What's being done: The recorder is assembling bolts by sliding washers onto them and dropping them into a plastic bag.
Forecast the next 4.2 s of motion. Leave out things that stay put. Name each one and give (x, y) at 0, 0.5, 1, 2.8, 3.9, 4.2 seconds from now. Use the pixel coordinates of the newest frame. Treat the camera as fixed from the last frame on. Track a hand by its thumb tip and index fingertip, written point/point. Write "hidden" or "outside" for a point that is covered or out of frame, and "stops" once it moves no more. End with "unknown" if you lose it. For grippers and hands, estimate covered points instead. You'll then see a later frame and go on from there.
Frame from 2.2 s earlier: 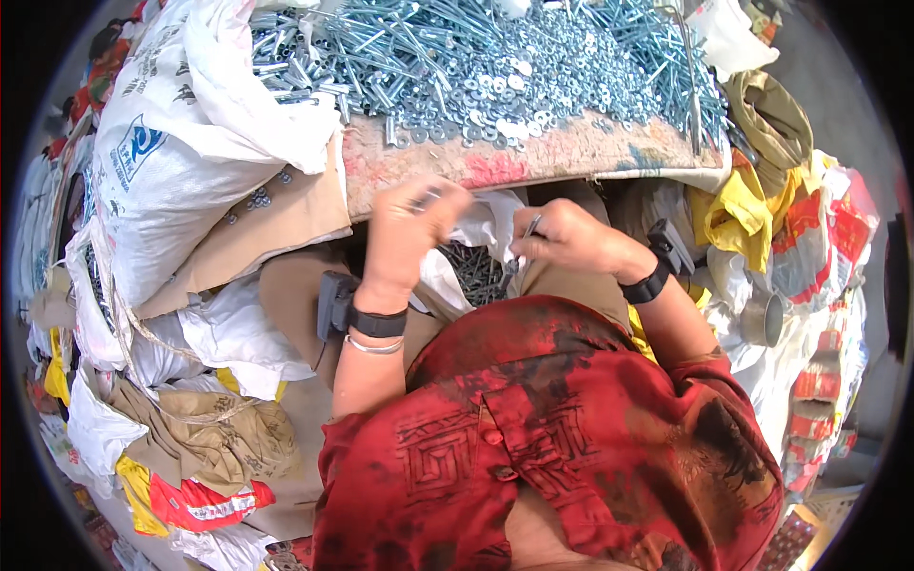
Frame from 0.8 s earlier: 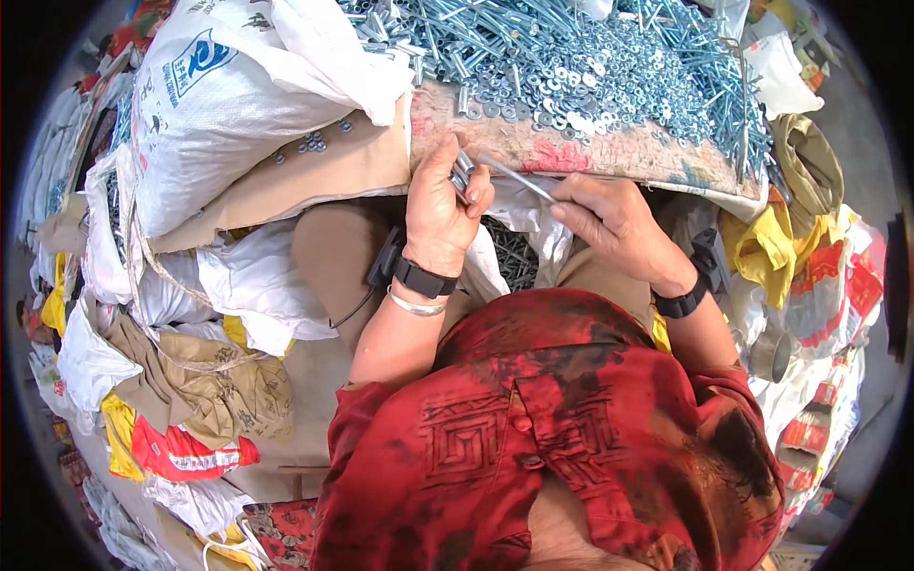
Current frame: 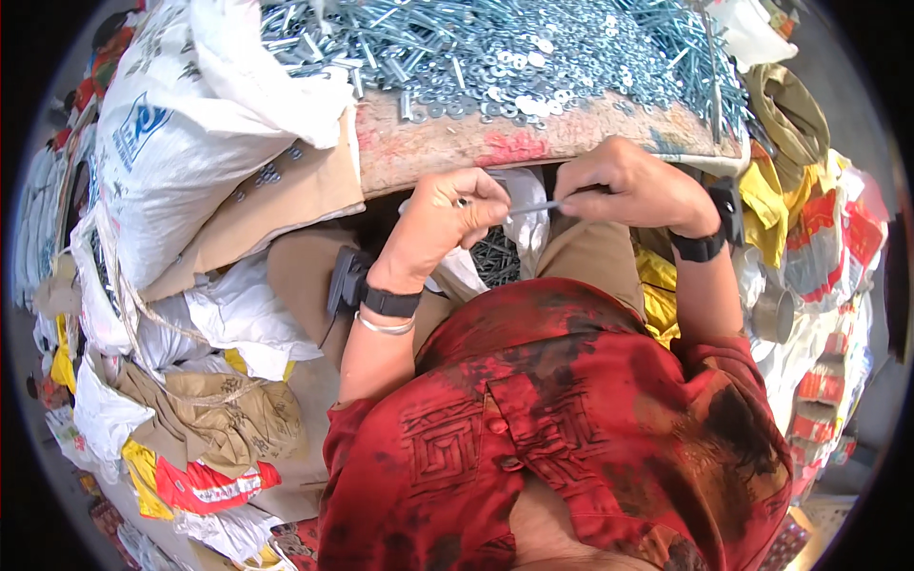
long silver bolt: (531, 208) (493, 175) (457, 145) (505, 154) (544, 144) (524, 135)
left hand: (508, 206)/(505, 207) (497, 177)/(493, 145) (486, 163)/(491, 176) (519, 199)/(512, 204) (520, 189)/(510, 181) (504, 177)/(496, 168)
right hand: (566, 204)/(565, 199) (441, 195)/(448, 131) (566, 120)/(558, 115) (636, 103)/(647, 97) (522, 165)/(511, 158) (497, 144)/(459, 140)

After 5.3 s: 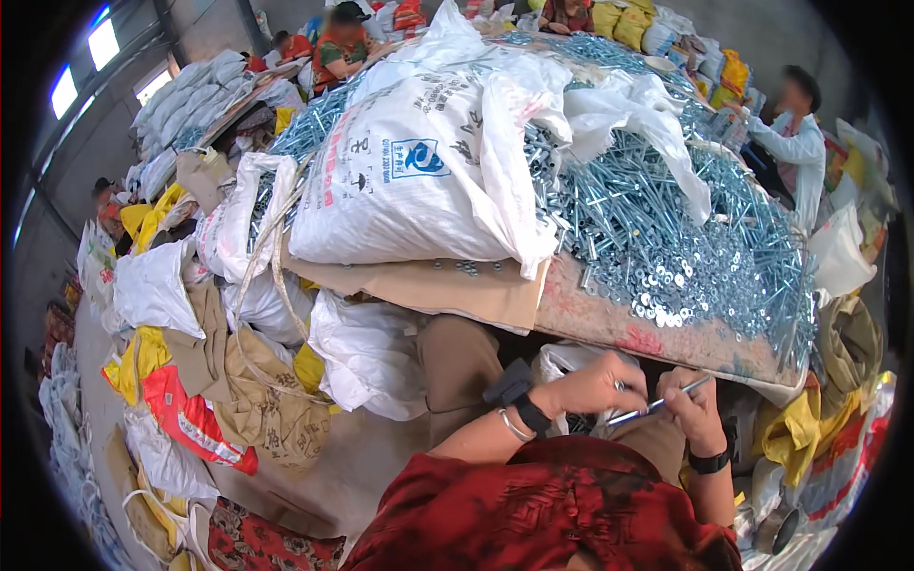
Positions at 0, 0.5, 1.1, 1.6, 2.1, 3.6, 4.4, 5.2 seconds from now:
long silver bolt: hidden hidden hidden (672, 319) (639, 358) (622, 342) (618, 329) (617, 333)
bunch of short metal sleeves: (620, 385) (586, 343) (587, 337) (603, 344) (582, 329) (609, 380) hidden hidden
left hand: (638, 399)/(626, 397) (584, 307)/(598, 321) (588, 311)/(594, 323) (604, 325)/(613, 328) (576, 303)/(600, 311) (627, 351)/(632, 359) (627, 347)/(625, 357) (627, 351)/(620, 363)
right hand: (663, 391)/(669, 410) (657, 295)/(659, 300) (691, 265)/(694, 266) (672, 320)/(674, 312) (651, 382)/(659, 376) (638, 343)/(642, 317) (695, 319)/(692, 314) (689, 314)/(693, 314)

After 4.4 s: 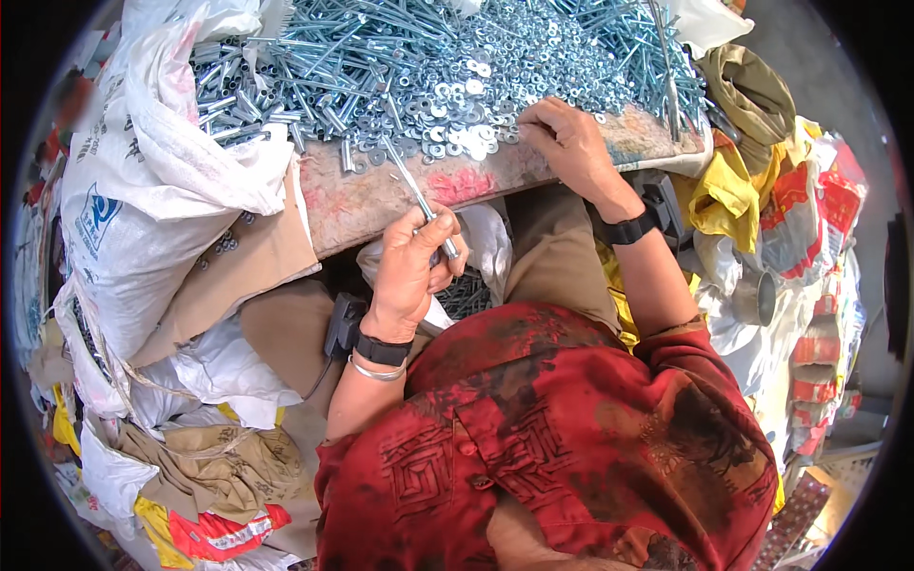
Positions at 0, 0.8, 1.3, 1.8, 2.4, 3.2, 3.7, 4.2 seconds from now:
long silver bolt: (420, 198) (422, 205) (436, 202) (498, 225) (477, 200) (495, 192) (477, 202) (459, 213)
left hand: (444, 215)/(451, 225) (447, 219)/(450, 235) (458, 227)/(453, 244) (477, 253)/(462, 249) (483, 235)/(472, 228) (494, 239)/(482, 227) (392, 202)/(381, 215) (464, 230)/(445, 222)
right hand: (529, 126)/(522, 121) (521, 121)/(526, 119) (501, 133)/(511, 127) (537, 185)/(536, 194) (596, 114)/(603, 107) (484, 217)/(486, 214) (473, 197)/(419, 197) (478, 151)/(462, 165)

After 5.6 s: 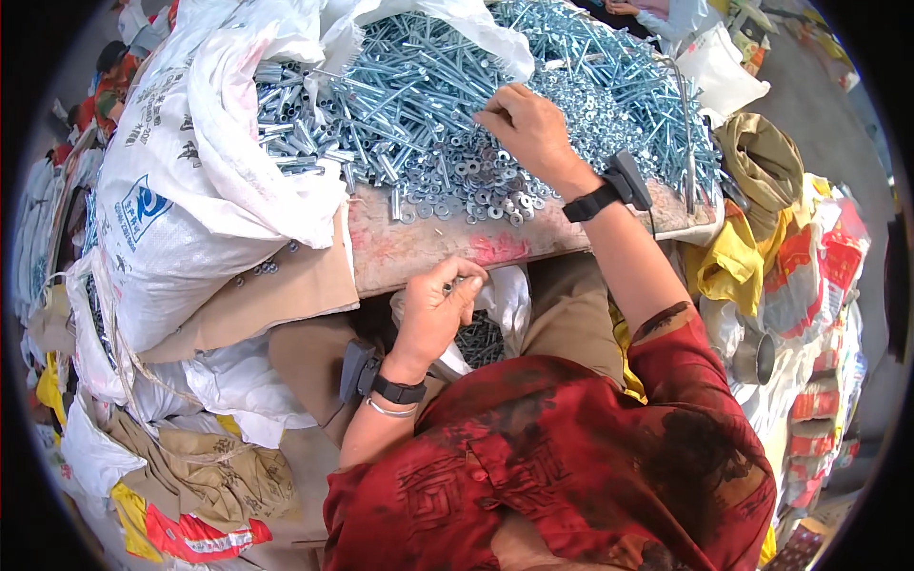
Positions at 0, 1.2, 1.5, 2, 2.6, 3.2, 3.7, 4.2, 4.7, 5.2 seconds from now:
long silver bolt: hidden (483, 284) (462, 277) (469, 267) (456, 254) (460, 256) (518, 283) (521, 271) (518, 268) (526, 260)
left hand: (478, 278)/(482, 275) (426, 261)/(445, 254) (482, 284)/(490, 294) (491, 282)/(494, 291) (478, 269)/(482, 280) (484, 275)/(486, 286) (497, 313)/(485, 307) (510, 313)/(497, 311) (499, 305)/(488, 297) (509, 303)/(496, 293)
right hand: (482, 116)/(495, 116) (530, 310)/(531, 302) (459, 289)/(478, 257) (567, 195)/(556, 183) (570, 194)/(563, 183) (544, 203)/(553, 193) (555, 250)/(552, 250) (566, 198)/(561, 196) (554, 229)/(552, 224) (510, 286)/(508, 272)

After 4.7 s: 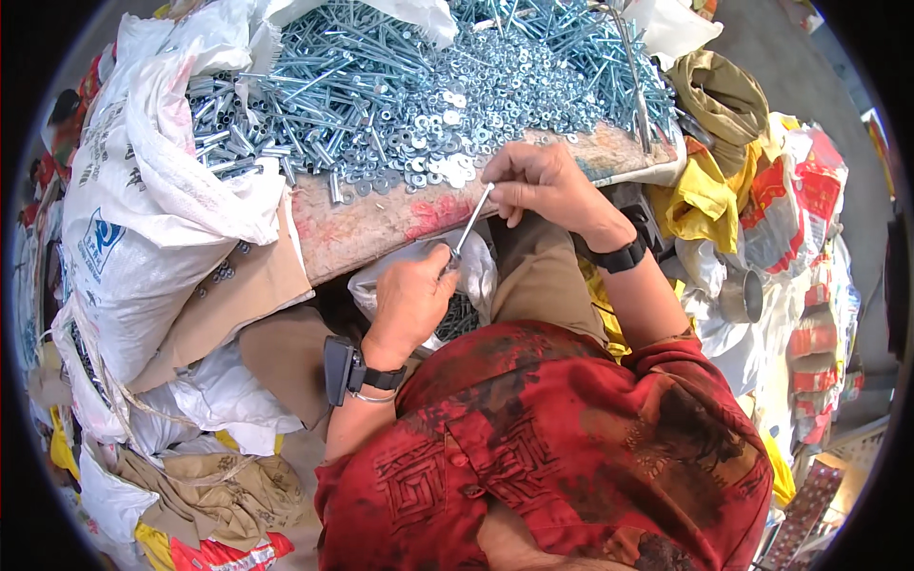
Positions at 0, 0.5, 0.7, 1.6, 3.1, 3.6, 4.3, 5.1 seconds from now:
long silver bolt: (467, 230) (472, 220) (443, 221) (452, 204) hidden hidden hidden hidden
bunch of short metal sleeves: hidden hidden hidden hidden hidden hidden (335, 196) (366, 258)
left hand: (455, 271)/(443, 265) (463, 267)/(448, 259) (441, 260)/(438, 247) (433, 253)/(420, 245) (321, 151)/(298, 164) (287, 175)/(278, 182) (329, 168)/(338, 178) (344, 231)/(367, 230)
right hand: (497, 184)/(494, 179) (457, 248)/(455, 235) (403, 232)/(383, 224) (423, 198)/(442, 216) (500, 159)/(504, 155) (499, 161)/(503, 156) (506, 158)/(510, 156) (397, 120)/(403, 118)

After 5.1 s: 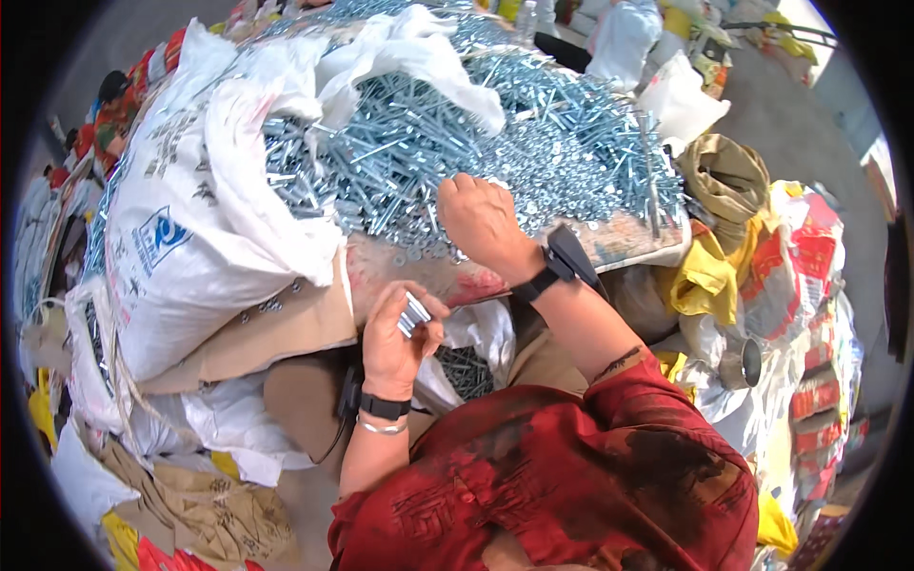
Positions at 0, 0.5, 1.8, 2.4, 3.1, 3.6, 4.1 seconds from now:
long silver bolt: hidden (503, 261) (454, 278) (437, 285) (492, 291) (413, 267) (414, 265)
left hand: (397, 287)/(416, 290) (412, 293)/(430, 278) (390, 293)/(408, 282) (456, 304)/(455, 309) (486, 331)/(481, 329) (431, 292)/(433, 297) (436, 291)/(437, 298)
right hand: (450, 197)/(455, 195) (493, 271)/(501, 259) (514, 258)/(497, 277) (455, 337)/(462, 331) (499, 291)/(486, 290) (520, 260)/(502, 254) (521, 241)/(516, 240)

